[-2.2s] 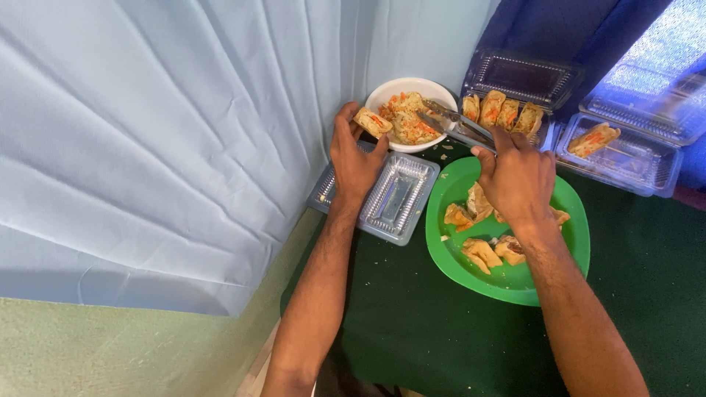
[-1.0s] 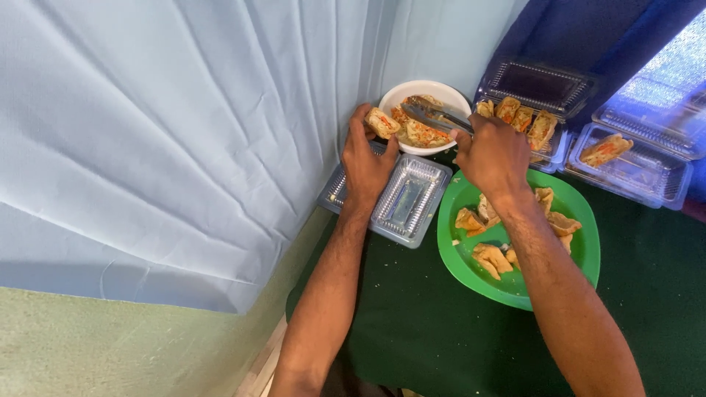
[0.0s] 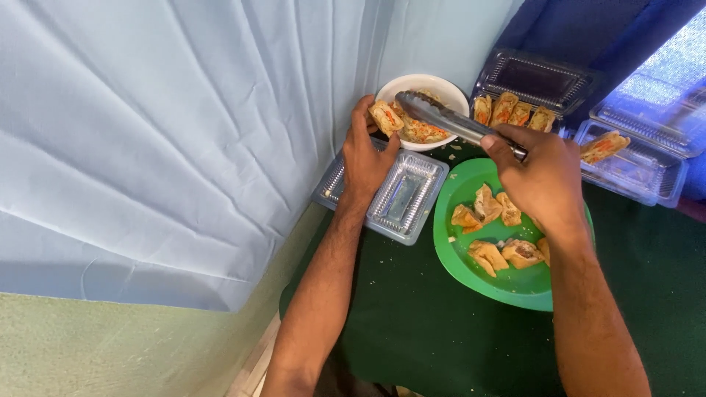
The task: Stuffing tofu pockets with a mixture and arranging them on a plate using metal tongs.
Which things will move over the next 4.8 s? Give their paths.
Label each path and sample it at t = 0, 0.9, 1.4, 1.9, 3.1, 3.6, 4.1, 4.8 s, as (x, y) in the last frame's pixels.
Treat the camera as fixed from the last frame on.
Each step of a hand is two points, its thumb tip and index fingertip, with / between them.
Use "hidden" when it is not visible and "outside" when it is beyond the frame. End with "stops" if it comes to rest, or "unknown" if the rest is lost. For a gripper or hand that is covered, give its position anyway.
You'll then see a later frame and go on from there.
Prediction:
metal tongs: (459, 124) (462, 125) (448, 141) (457, 135) (449, 135) (456, 120) (443, 132) (447, 132)
right hand: (486, 138)/(489, 130) (486, 141)/(497, 129) (468, 151)/(475, 135) (481, 148)/(489, 133) (462, 148)/(474, 133) (473, 141)/(491, 123) (448, 162)/(471, 142) (449, 161)/(470, 143)

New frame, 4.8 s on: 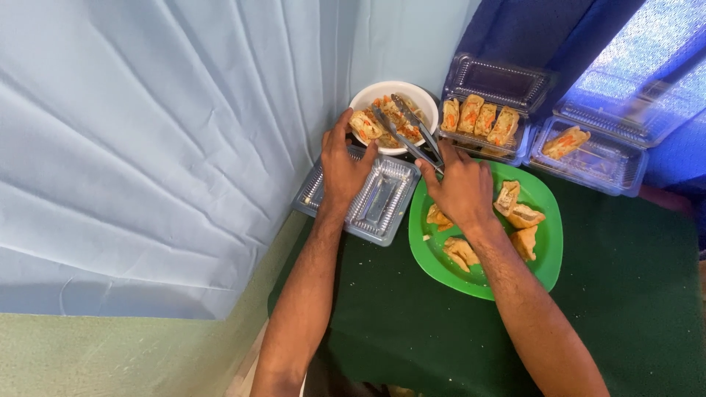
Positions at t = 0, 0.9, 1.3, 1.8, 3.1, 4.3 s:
metal tongs: (416, 136) (419, 138) (426, 130) (413, 133) (412, 135) (439, 112)
stuffed tofu pocket: (365, 126) (362, 125) (358, 126) (350, 123) stops
left hand: (374, 143)/(348, 110) (372, 142)/(347, 110) (369, 141)/(344, 111) (362, 138)/(334, 110) stops
right hand: (419, 163)/(439, 144) (419, 164)/(443, 141) (442, 156)/(459, 133) (427, 149)/(441, 131) (425, 149)/(440, 132) (455, 132)/(464, 126)

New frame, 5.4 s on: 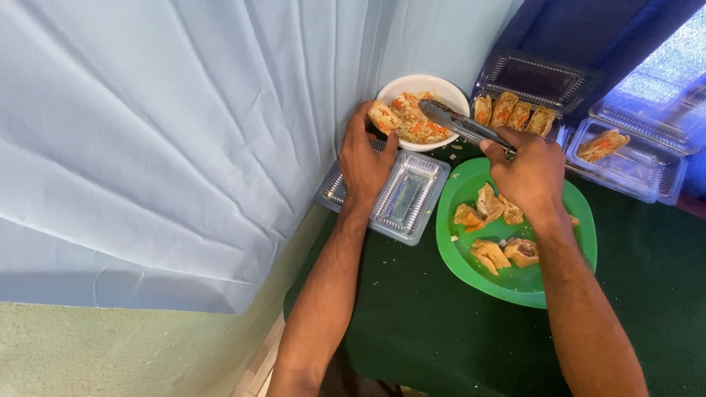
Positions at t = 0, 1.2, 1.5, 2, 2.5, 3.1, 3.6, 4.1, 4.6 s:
metal tongs: (468, 127) (458, 134) (447, 136) (457, 131) (449, 137) (464, 113) (500, 151) (506, 164) (504, 168)
right hand: (490, 138)/(497, 128) (484, 146)/(490, 133) (468, 149)/(478, 133) (481, 145)/(489, 127) (469, 151)/(478, 135) (486, 137)/(497, 119) (508, 183)/(532, 156) (512, 199)/(537, 170) (509, 202)/(531, 173)

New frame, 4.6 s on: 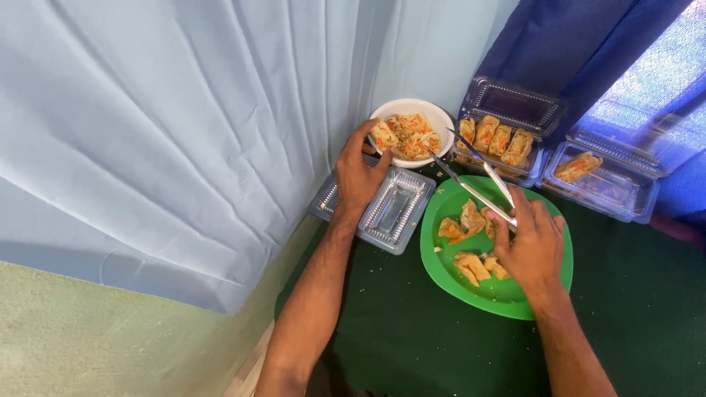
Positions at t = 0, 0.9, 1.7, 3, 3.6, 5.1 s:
metal tongs: (484, 183) (485, 183) (481, 180) (427, 156) (440, 145) (456, 165)
right hand: (490, 215)/(509, 188) (489, 215)/(509, 189) (492, 211)/(508, 191) (440, 176)/(454, 158) (457, 167)/(472, 147) (458, 198)/(459, 181)

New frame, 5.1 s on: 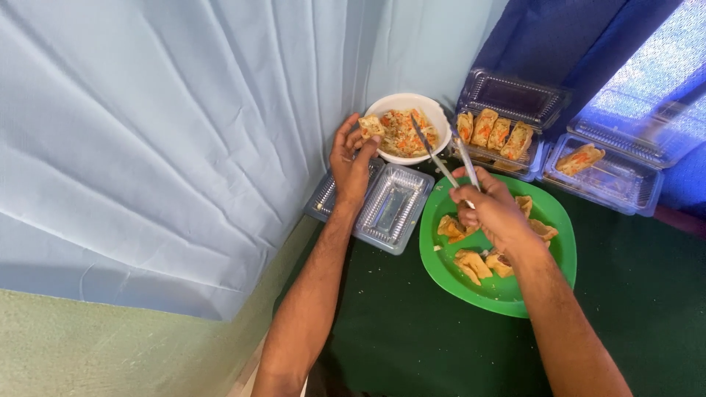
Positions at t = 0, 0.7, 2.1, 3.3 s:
metal tongs: (453, 162) (464, 153) (461, 150) (456, 147)
stuffed tofu pocket: (371, 127) (371, 127) (373, 128) (390, 130)
left hand: (378, 137)/(356, 115) (377, 137)/(355, 114) (379, 138)/(359, 115) (395, 147)/(374, 113)
right hand: (456, 196)/(457, 179) (454, 187)/(462, 175) (494, 159)/(450, 164) (464, 168)/(455, 161)

